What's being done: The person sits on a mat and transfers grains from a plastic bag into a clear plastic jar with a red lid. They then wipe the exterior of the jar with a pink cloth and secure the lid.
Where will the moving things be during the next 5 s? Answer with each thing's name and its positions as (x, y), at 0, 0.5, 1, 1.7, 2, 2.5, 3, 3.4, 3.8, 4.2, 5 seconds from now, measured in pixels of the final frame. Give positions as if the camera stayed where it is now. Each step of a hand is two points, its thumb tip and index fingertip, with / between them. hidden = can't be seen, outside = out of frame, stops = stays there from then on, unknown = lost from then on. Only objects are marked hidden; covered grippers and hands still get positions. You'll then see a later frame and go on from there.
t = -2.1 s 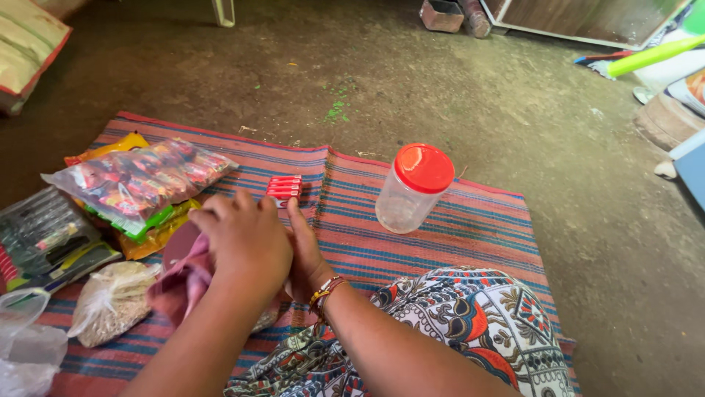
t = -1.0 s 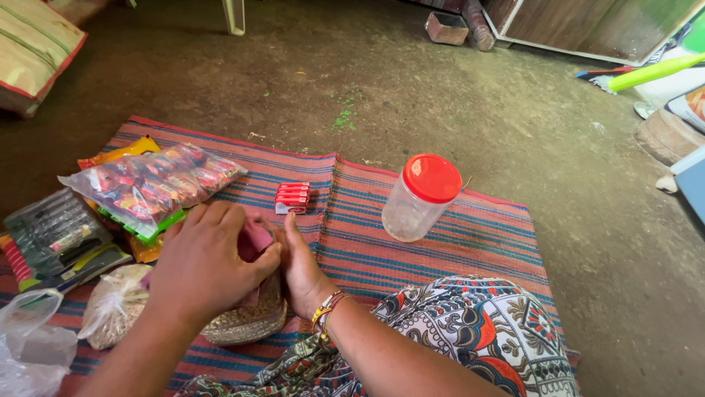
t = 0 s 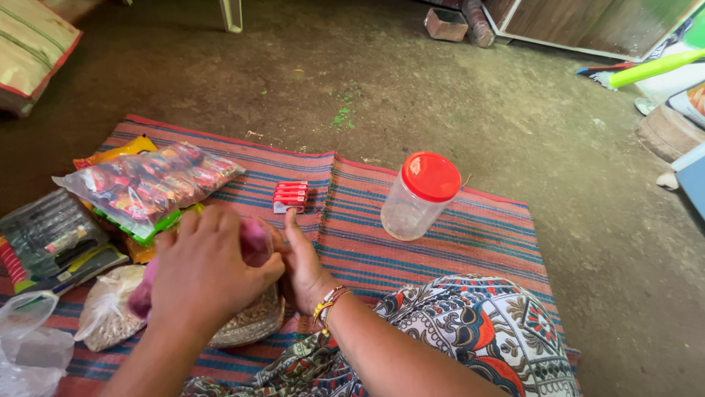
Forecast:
clear grain jar with maroon lid: (242, 307) (244, 308) (216, 290) (290, 264) (283, 260) (273, 262) (266, 265) (271, 270) (274, 274) (262, 269) (279, 267)
pink cloth: (209, 259) (205, 267) (166, 273) (220, 276) (205, 282) (210, 293) (286, 240) (286, 226) (278, 218) (285, 281) (281, 207)
left hand: (279, 263)/(235, 227) (283, 275)/(273, 274) (129, 258)/(167, 238) (278, 217)/(271, 193) (257, 217)/(253, 200) (239, 270)/(232, 256) (293, 254)/(283, 220) (265, 187)/(262, 178) (269, 204)/(256, 191) (282, 302)/(264, 263) (260, 198)/(274, 186)
right hand: (298, 212)/(248, 220) (300, 212)/(245, 233) (183, 299)/(199, 218) (281, 200)/(288, 200) (272, 200)/(286, 201) (280, 220)/(275, 209) (289, 194)/(293, 204) (286, 203)/(289, 199) (283, 207)/(289, 201) (295, 208)/(295, 209) (286, 203)/(289, 196)

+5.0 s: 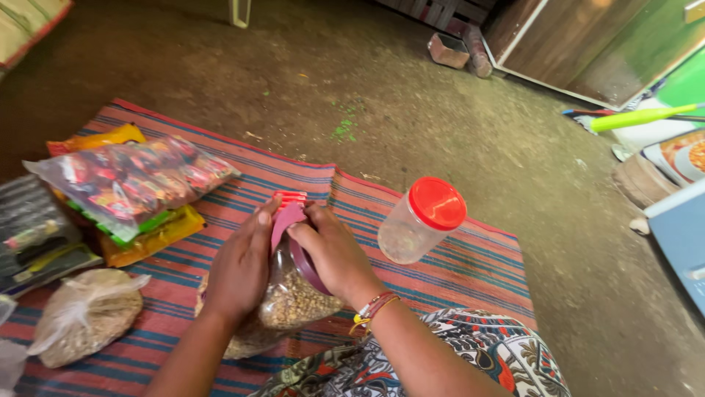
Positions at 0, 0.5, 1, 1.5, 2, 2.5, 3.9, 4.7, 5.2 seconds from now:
clear grain jar with maroon lid: (278, 296) (268, 298) (251, 303) (278, 295) (271, 292) (267, 299) (240, 307) (256, 306) (232, 316)
pink cloth: (283, 226) (215, 273) (307, 251) (234, 275) (203, 317) (200, 347) (266, 297) (207, 321) (271, 274)
left hand: (263, 215)/(276, 202) (200, 274)/(200, 263) (311, 270)/(285, 229) (221, 289)/(214, 260) (178, 308)/(216, 323) (157, 278)/(194, 313) (255, 219)/(250, 212) (176, 275)/(186, 273) (277, 289)/(255, 241)
right hand: (293, 225)/(293, 215) (296, 231)/(296, 232) (298, 242)/(295, 225) (301, 231)/(294, 231) (312, 226)/(298, 226) (297, 211)/(287, 225) (284, 237)/(290, 231) (273, 246)/(280, 237) (277, 234)/(279, 227)

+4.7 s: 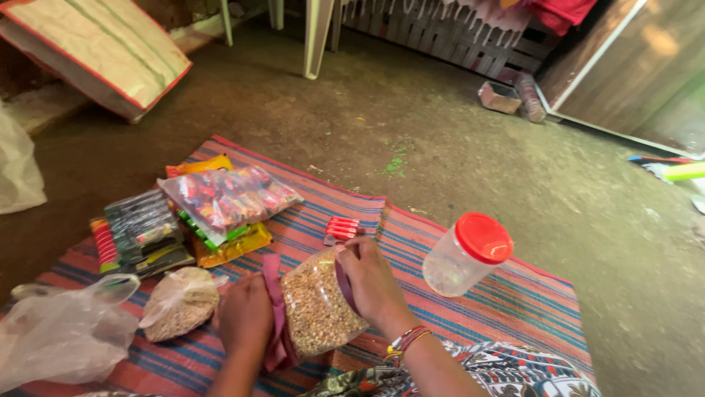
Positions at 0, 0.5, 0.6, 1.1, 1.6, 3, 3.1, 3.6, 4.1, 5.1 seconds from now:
clear grain jar with maroon lid: (319, 303) (300, 309) (298, 308) (314, 308) (299, 310) (313, 311) (309, 308) (295, 303) (315, 298) (300, 299)
pink cloth: (274, 314) (339, 275) (338, 267) (301, 275) (344, 255) (304, 293) (312, 256) (311, 276) (307, 281) (311, 266)
left hand: (256, 271)/(261, 272) (343, 287)/(328, 246) (339, 272)/(326, 238) (334, 239)/(331, 247) (347, 261)/(331, 246) (300, 237)/(305, 244) (306, 253)/(302, 236) (339, 293)/(303, 264) (301, 230)/(302, 244) (327, 285)/(299, 256)
right hand: (339, 254)/(343, 248) (343, 244)/(342, 240) (343, 243)/(343, 240) (348, 252)/(347, 244) (347, 257)/(346, 245) (335, 251)/(342, 233) (338, 249)/(342, 234) (334, 256)/(345, 248) (332, 254)/(342, 242) (336, 252)/(348, 239)

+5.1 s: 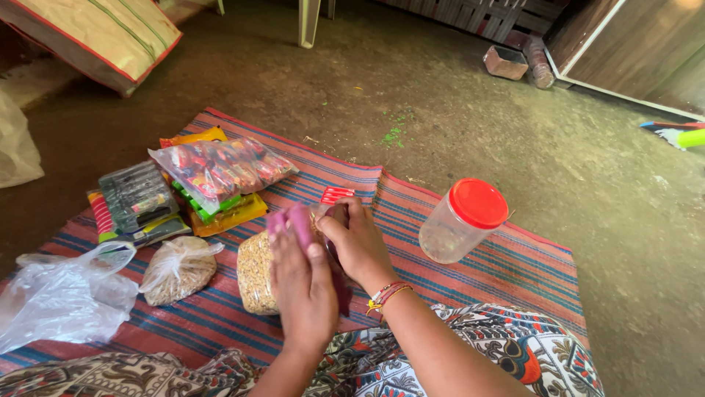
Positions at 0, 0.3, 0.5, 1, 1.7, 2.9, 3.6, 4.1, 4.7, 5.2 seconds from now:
clear grain jar with maroon lid: (289, 265) (290, 257) (305, 256) (297, 255) (288, 261) (287, 272) (302, 257) (299, 261) (284, 267) (301, 261)
pink cloth: (297, 232) (317, 207) (302, 207) (255, 251) (316, 206) (328, 225) (271, 281) (266, 286) (329, 224) (264, 276)
left hand: (312, 249)/(286, 223) (315, 201)/(310, 182) (289, 200)/(290, 190) (242, 221)/(251, 231) (336, 216)/(322, 190) (339, 241)/(327, 213) (266, 217)/(275, 233) (252, 227)/(260, 237) (324, 212)/(333, 206) (248, 228)/(259, 232)
right hand: (322, 218)/(336, 206) (329, 208)/(341, 207) (326, 208)/(336, 208) (316, 216)/(330, 206) (328, 229)/(327, 205) (339, 230)/(348, 202) (318, 221)/(330, 210) (320, 231)/(318, 220) (333, 228)/(332, 211) (327, 228)/(325, 218)

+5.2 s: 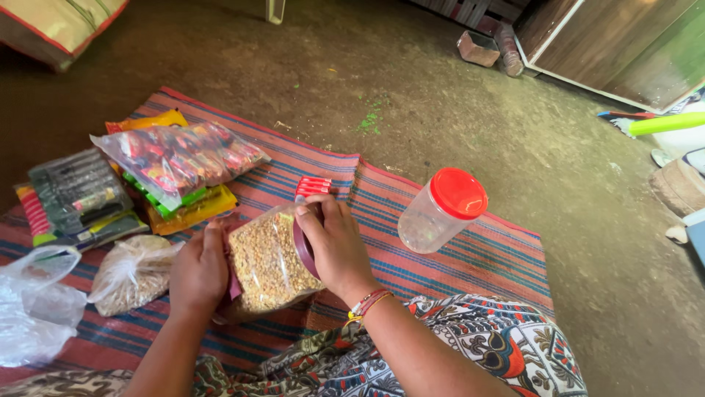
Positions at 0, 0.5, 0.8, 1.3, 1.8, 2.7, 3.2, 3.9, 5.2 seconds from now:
clear grain jar with maroon lid: (271, 260) (277, 261) (256, 270) (269, 261) (273, 259) (267, 265) (277, 265) (260, 270) (277, 260)
pink cloth: (231, 276) (249, 219) (309, 205) (229, 224) (236, 215) (216, 243) (219, 252) (272, 225) (213, 255)
left hand: (210, 225)/(223, 227) (233, 220)/(238, 213) (303, 211)/(309, 194) (210, 223)/(223, 228) (225, 224)/(233, 218) (193, 235)/(209, 238) (201, 231)/(214, 242) (282, 238)/(275, 216) (193, 245)/(196, 234)
right hand: (299, 223)/(297, 211) (297, 226)/(294, 212) (312, 207)/(313, 198) (307, 209)/(302, 204) (304, 212)/(301, 207) (286, 238)/(301, 200) (304, 210)/(313, 211) (306, 223)/(305, 209) (289, 214)/(305, 202)

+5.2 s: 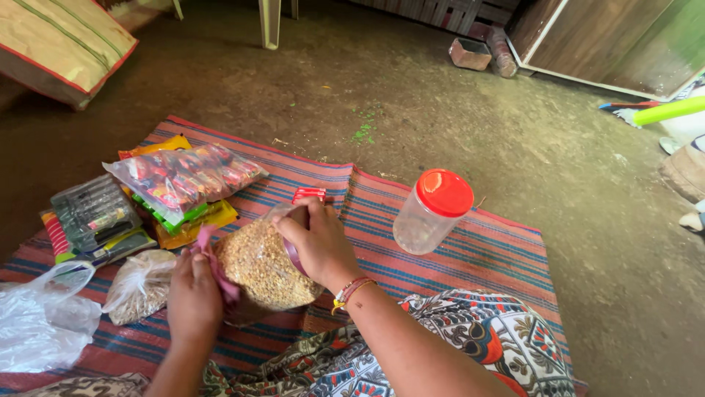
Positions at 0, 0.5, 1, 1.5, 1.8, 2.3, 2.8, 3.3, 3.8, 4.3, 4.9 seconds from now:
clear grain jar with maroon lid: (270, 265) (249, 271) (263, 267) (255, 272) (255, 274) (254, 269) (256, 265) (261, 260) (269, 267) stops
pink cloth: (215, 265) (275, 212) (275, 233) (266, 248) (264, 218) (267, 229) (260, 241) (239, 240) (224, 246) (228, 243) (218, 240)
left hand: (196, 255)/(200, 246) (285, 224)/(278, 207) (283, 183)/(286, 192) (252, 223)/(244, 202) (287, 256)/(272, 252) (308, 265)/(240, 187) (310, 286)/(256, 211) (290, 273)/(230, 211) (205, 231)/(218, 204) (201, 229)/(221, 210) (194, 225)/(211, 209)
right hand: (278, 220)/(296, 210) (294, 227)/(296, 209) (285, 208)/(291, 196) (252, 231)/(293, 203) (266, 234)/(290, 207) (261, 231)/(298, 192) (287, 217)/(302, 174) (358, 178)/(308, 168) (293, 217)/(274, 199) (257, 241)/(263, 213) (273, 224)/(286, 203)

